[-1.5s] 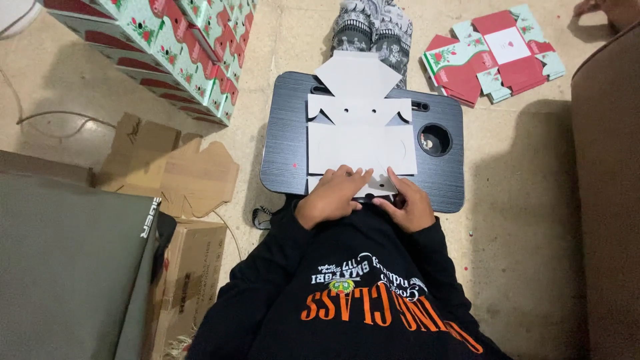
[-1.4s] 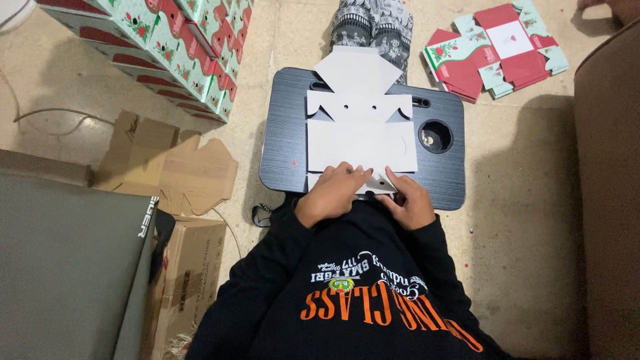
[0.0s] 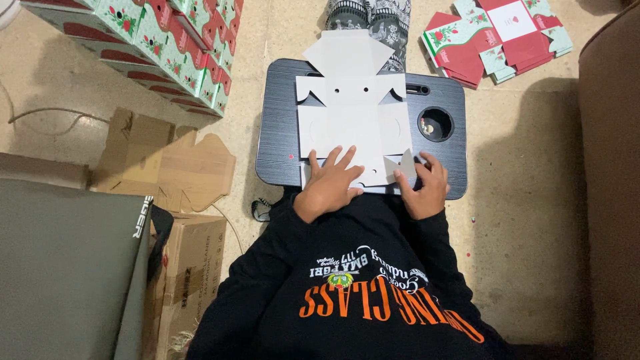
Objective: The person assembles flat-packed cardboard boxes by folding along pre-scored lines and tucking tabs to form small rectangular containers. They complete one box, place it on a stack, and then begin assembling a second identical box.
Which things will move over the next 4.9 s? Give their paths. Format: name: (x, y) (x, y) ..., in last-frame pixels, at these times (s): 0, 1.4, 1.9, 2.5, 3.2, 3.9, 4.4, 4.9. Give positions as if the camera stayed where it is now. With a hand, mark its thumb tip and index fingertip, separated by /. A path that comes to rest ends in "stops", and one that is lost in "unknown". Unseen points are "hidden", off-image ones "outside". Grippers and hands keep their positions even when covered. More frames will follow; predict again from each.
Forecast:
red and mint cardboard gift box with white inside: (352, 115) (352, 113) (353, 112) (352, 110) (352, 110) (344, 111) (332, 116) (334, 120)
left hand: (361, 191)/(361, 171) (363, 180)/(367, 137) (364, 181)/(362, 146) (364, 180)/(362, 131) (363, 178)/(364, 147) (332, 176)/(345, 143) (374, 178)/(361, 128) (366, 179)/(366, 140)
right hand: (396, 171)/(405, 169) (370, 184)/(369, 178) (375, 168)/(388, 168) (374, 161)/(376, 153) (378, 158)/(373, 142) (343, 173)/(367, 126) (349, 199)/(357, 155) (368, 185)/(381, 147)

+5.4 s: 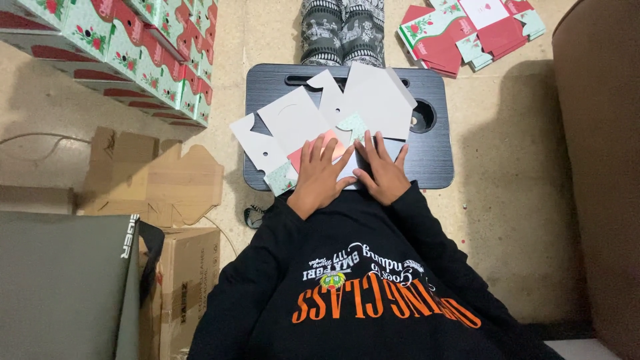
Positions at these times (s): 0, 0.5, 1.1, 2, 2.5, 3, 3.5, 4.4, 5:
red and mint cardboard gift box with white inside: (323, 125) (318, 125) (309, 133) (303, 135) (301, 117) (298, 118) (294, 108) (309, 99) (325, 97)
left hand: (356, 179)/(352, 149) (356, 175)/(355, 138) (361, 174)/(348, 140) (361, 172)/(354, 156) (341, 161)/(351, 155) (360, 173)/(350, 154) (356, 176)/(349, 152) (341, 186)/(365, 160) (336, 185)/(360, 165)
right hand: (353, 171)/(365, 132) (354, 168)/(364, 135) (364, 182)/(374, 147) (377, 155)/(385, 128) (358, 195)/(362, 160) (370, 201)/(378, 157) (363, 197)/(361, 166) (366, 157)/(381, 132) (362, 174)/(360, 159)

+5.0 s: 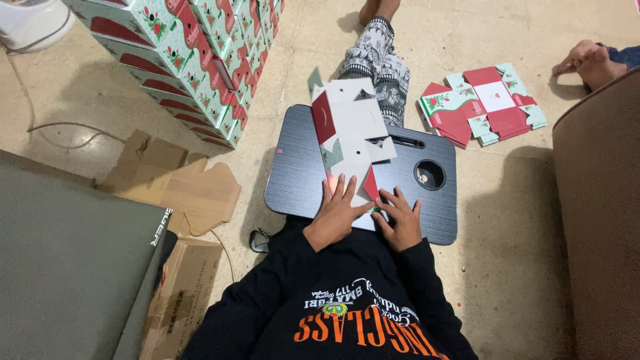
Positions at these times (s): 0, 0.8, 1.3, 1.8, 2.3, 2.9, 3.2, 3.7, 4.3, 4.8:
red and mint cardboard gift box with white inside: (352, 140) (364, 148) (365, 146) (369, 145) (366, 145) (375, 152) (379, 156) (378, 159) (376, 159) (363, 175)
left hand: (348, 220)/(374, 205) (330, 217)/(358, 215) (343, 208)/(360, 187) (349, 213)/(364, 200) (366, 213)/(361, 191) (350, 228)/(356, 200) (347, 220)/(349, 205) (362, 221)/(382, 199) (375, 221)/(370, 177) (368, 221)/(361, 190)
right hand: (373, 215)/(373, 201) (368, 218)/(370, 215) (359, 218)/(363, 215) (362, 216)/(364, 215) (364, 190)/(366, 192) (380, 208)/(385, 199) (373, 202)/(374, 187) (357, 206)/(357, 194) (382, 198)/(376, 187) (392, 229)/(391, 217)

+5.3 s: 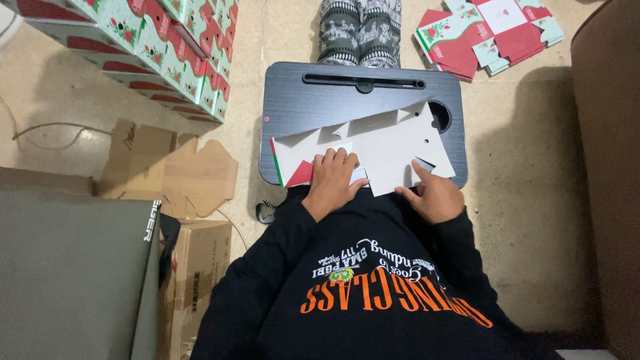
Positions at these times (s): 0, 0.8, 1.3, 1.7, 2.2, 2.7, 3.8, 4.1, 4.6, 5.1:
red and mint cardboard gift box with white inside: (360, 152) (361, 150) (360, 146) (362, 146) (352, 150) (325, 159) (328, 154) (329, 154) (327, 152) (337, 145)
left hand: (367, 183)/(355, 167) (364, 176)/(368, 144) (364, 176)/(364, 163) (364, 176)/(366, 163) (360, 167)/(361, 161) (360, 172)/(362, 160) (362, 169)/(354, 145) (357, 161)/(347, 134) (360, 168)/(357, 165) (364, 171)/(372, 166)
right hand: (399, 190)/(411, 162) (389, 152)/(394, 130) (370, 166)/(372, 147) (394, 154)/(397, 142) (405, 154)/(418, 139) (389, 193)/(393, 161) (411, 147)/(413, 137) (400, 158)/(411, 159) (376, 164)/(376, 146) (390, 160)/(396, 160)

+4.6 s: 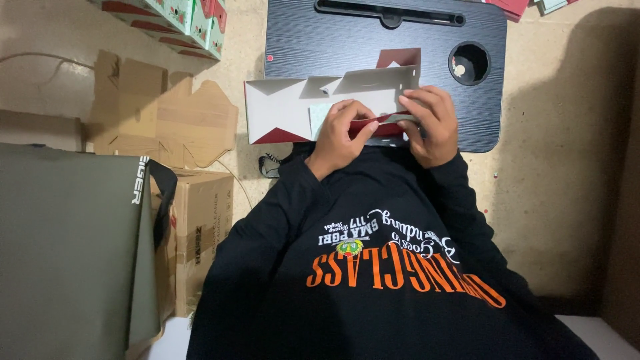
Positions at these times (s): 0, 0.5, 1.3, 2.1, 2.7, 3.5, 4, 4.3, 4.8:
red and mint cardboard gift box with white inside: (340, 103) (354, 95) (368, 89) (370, 78) (359, 67) (397, 48) (386, 49) (396, 61) (407, 81)
left hand: (377, 124)/(374, 120) (384, 129)/(395, 124) (361, 109)/(328, 63) (377, 136)/(385, 99) (337, 93)/(359, 91) (381, 108)/(389, 86) (354, 79)/(358, 71) (361, 93)/(359, 93) (369, 111)/(371, 108)
right hand: (396, 120)/(400, 98) (415, 116)/(421, 117) (440, 109)/(443, 112) (396, 126)/(401, 123) (407, 133)/(404, 116) (409, 116)/(410, 88) (394, 100)/(392, 74) (390, 103)/(392, 96) (414, 101)/(420, 94)

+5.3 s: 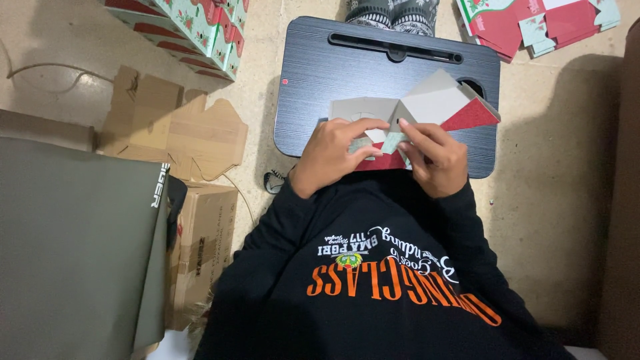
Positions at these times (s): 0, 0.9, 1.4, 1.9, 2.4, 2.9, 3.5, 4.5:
red and mint cardboard gift box with white inside: (405, 122) (424, 120) (430, 116) (390, 84) (382, 78) (378, 93) (379, 100) (381, 102)
left hand: (384, 152)/(389, 126) (387, 140)/(385, 121) (396, 151)/(401, 139) (404, 175)/(416, 157) (343, 31)/(323, 27) (362, 62)/(358, 27) (356, 100)/(360, 65) (347, 103)/(362, 68)
right hand: (401, 141)/(400, 123) (407, 144)/(406, 136) (410, 144)/(408, 139) (419, 126)/(416, 128) (466, 54)/(439, 46) (451, 76)/(445, 47) (414, 101)/(416, 79) (417, 97)/(416, 80)

